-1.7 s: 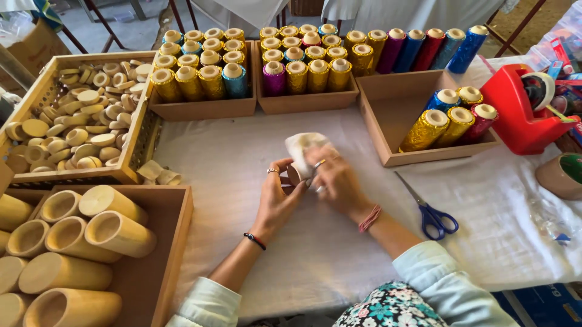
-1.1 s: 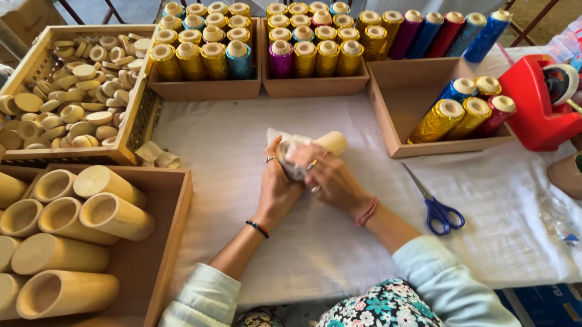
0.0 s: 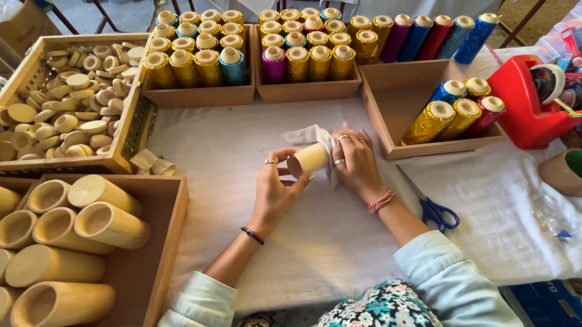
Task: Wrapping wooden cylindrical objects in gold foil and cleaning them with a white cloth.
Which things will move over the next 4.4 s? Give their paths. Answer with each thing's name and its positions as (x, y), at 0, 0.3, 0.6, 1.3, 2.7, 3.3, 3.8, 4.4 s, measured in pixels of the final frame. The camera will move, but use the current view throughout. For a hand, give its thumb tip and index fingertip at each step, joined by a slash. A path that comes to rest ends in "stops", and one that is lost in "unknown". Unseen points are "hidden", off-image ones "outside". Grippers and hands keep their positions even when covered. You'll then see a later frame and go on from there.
white cloth: (318, 142) (285, 149) (307, 151) (303, 150) (303, 159) (303, 160) (294, 158) (324, 167)
left hand: (307, 179)/(291, 154) (301, 174)/(283, 143) (310, 178)/(293, 147) (302, 177)/(290, 152) (307, 176)/(282, 146) (310, 183)/(284, 138) (282, 158)/(269, 138) (306, 181)/(280, 134)
right hand: (337, 146)/(333, 135) (301, 175)/(287, 156) (325, 159)/(316, 139) (321, 157)/(309, 142) (316, 161)/(313, 152) (311, 166)/(306, 156) (293, 186)/(301, 150) (322, 147)/(301, 157)

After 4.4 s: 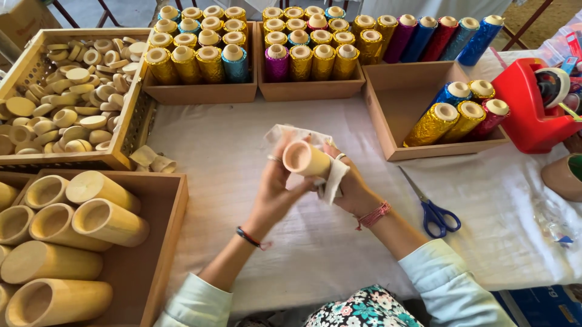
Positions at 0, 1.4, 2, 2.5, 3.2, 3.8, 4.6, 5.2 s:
hollow wooden cylinder: (307, 160) (290, 153) (285, 154) (298, 155) (305, 158) (311, 172) (323, 171) (326, 172)
white cloth: (326, 163) (324, 132) (315, 139) (326, 151) (321, 126) (324, 164) (344, 161) (347, 160)
left hand: (308, 177)/(282, 129) (266, 147)/(281, 170) (266, 144)/(275, 165) (300, 164)/(279, 143) (315, 174)/(294, 146) (317, 179)/(310, 161) (329, 185)/(309, 158) (327, 191)/(317, 163)
right hand: (324, 143)/(303, 153) (317, 156)/(323, 144) (314, 168)/(316, 145) (329, 145)/(327, 136) (334, 146)/(334, 128) (342, 144)/(337, 145) (346, 144)/(345, 148) (354, 139)/(350, 147)

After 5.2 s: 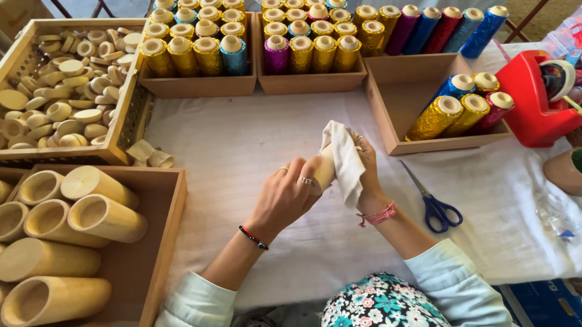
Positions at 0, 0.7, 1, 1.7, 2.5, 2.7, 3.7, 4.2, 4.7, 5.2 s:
hollow wooden cylinder: (323, 170) (332, 176) (301, 150) (325, 163) (318, 174) (297, 155) (325, 173) (306, 163) (298, 157) (316, 169)
white cloth: (345, 158) (354, 150) (303, 161) (342, 161) (318, 174) (302, 179) (323, 162) (305, 176) (297, 180) (342, 146)
left hand: (324, 190)/(314, 161) (332, 186)/(335, 186) (314, 178)/(309, 156) (335, 200)/(305, 140) (333, 203)/(307, 147) (315, 191)/(275, 131) (329, 210)/(314, 144) (315, 193)/(290, 139) (312, 188)/(281, 139) (329, 203)/(303, 137)
right hand: (351, 136)/(348, 144) (350, 128)/(333, 139) (323, 159)/(326, 125) (355, 133)/(317, 141) (331, 146)/(314, 147) (302, 167)/(301, 157) (341, 143)/(327, 126) (307, 169)/(323, 126) (300, 179)/(311, 140) (321, 167)/(310, 158)

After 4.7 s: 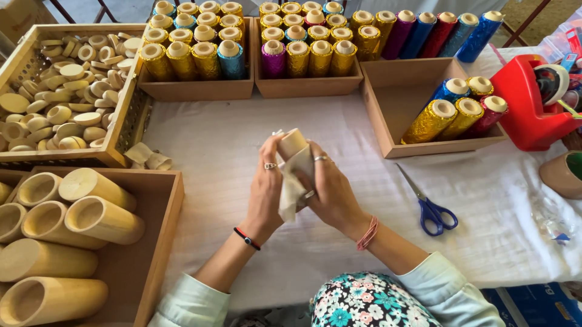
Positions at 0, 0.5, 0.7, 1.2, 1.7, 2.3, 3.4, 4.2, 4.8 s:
hollow wooden cylinder: (297, 159) (315, 170) (294, 153) (313, 169) (327, 183) (330, 181) (317, 183) (325, 186) (322, 182)
white cloth: (296, 182) (341, 148) (292, 177) (332, 157) (346, 147) (350, 145) (309, 172) (346, 144) (332, 166)
left hand: (311, 190)/(280, 140) (328, 205)/(302, 139) (304, 191)/(267, 128) (322, 209)/(299, 140) (325, 218)/(317, 151) (328, 212)/(317, 155) (318, 211)/(308, 148) (333, 219)/(321, 154) (331, 213)/(311, 149)
right hand: (299, 181)/(310, 142) (319, 169)/(309, 160) (293, 180)/(304, 159) (329, 149)/(310, 149) (340, 151)/(321, 148) (339, 153)/(321, 148) (323, 153)/(310, 154) (331, 153)/(313, 150) (340, 144)/(310, 148)

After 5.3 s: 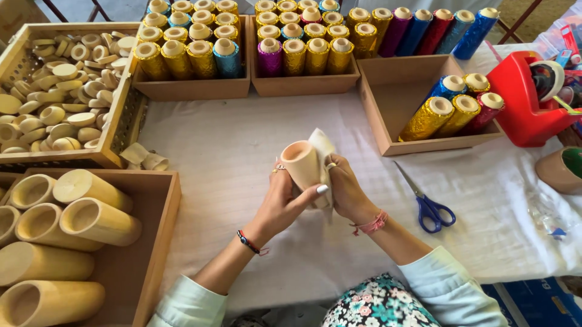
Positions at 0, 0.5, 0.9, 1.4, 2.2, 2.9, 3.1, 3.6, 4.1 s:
hollow wooden cylinder: (305, 170) (322, 176) (300, 157) (303, 159) (302, 163) (294, 151) (305, 155) (321, 160) (297, 153)
white cloth: (323, 157) (317, 145) (340, 126) (328, 138) (329, 149) (322, 121) (329, 138) (346, 132) (348, 130)
left hand: (321, 187)/(316, 172) (332, 195)/(312, 156) (307, 169)/(292, 135) (310, 174)/(296, 147) (299, 164)/(281, 149) (266, 143)/(276, 173) (303, 162)/(290, 149) (320, 177)/(306, 154) (268, 143)/(291, 163)
right hand: (319, 164)/(306, 161) (318, 163)/(308, 165) (358, 127)/(343, 117) (332, 143)/(335, 131) (327, 146)/(328, 138) (321, 159)/(325, 139) (334, 139)/(335, 127) (348, 132)/(356, 117) (363, 133)/(362, 117)

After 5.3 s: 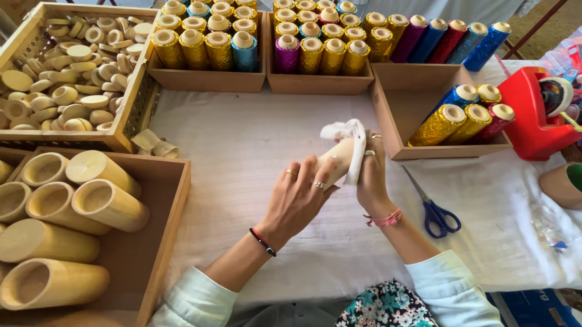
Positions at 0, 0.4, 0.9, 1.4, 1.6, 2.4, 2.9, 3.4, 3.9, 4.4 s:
hollow wooden cylinder: (334, 162) (323, 164) (313, 162) (313, 164) (316, 177) (301, 161) (299, 157) (320, 152) (323, 117) (323, 117)
white cloth: (352, 143) (344, 152) (339, 158) (342, 151) (343, 158) (313, 178) (325, 173) (342, 140) (356, 123) (329, 137)
left hand: (335, 188)/(330, 154) (335, 180)/(322, 157) (290, 146)/(304, 174) (327, 175)/(303, 151) (318, 172)/(319, 177) (289, 153)/(304, 153) (303, 156)/(289, 138) (334, 167)/(315, 129) (331, 106)/(301, 76) (111, 32)/(112, 32)
right hand: (363, 145)/(353, 133) (356, 143)/(343, 145) (341, 155)/(346, 154) (354, 140)/(340, 138) (354, 147)/(347, 151) (319, 171)/(323, 149) (328, 158)/(314, 149) (354, 142)/(354, 131) (365, 136)/(366, 117) (338, 152)/(338, 134)

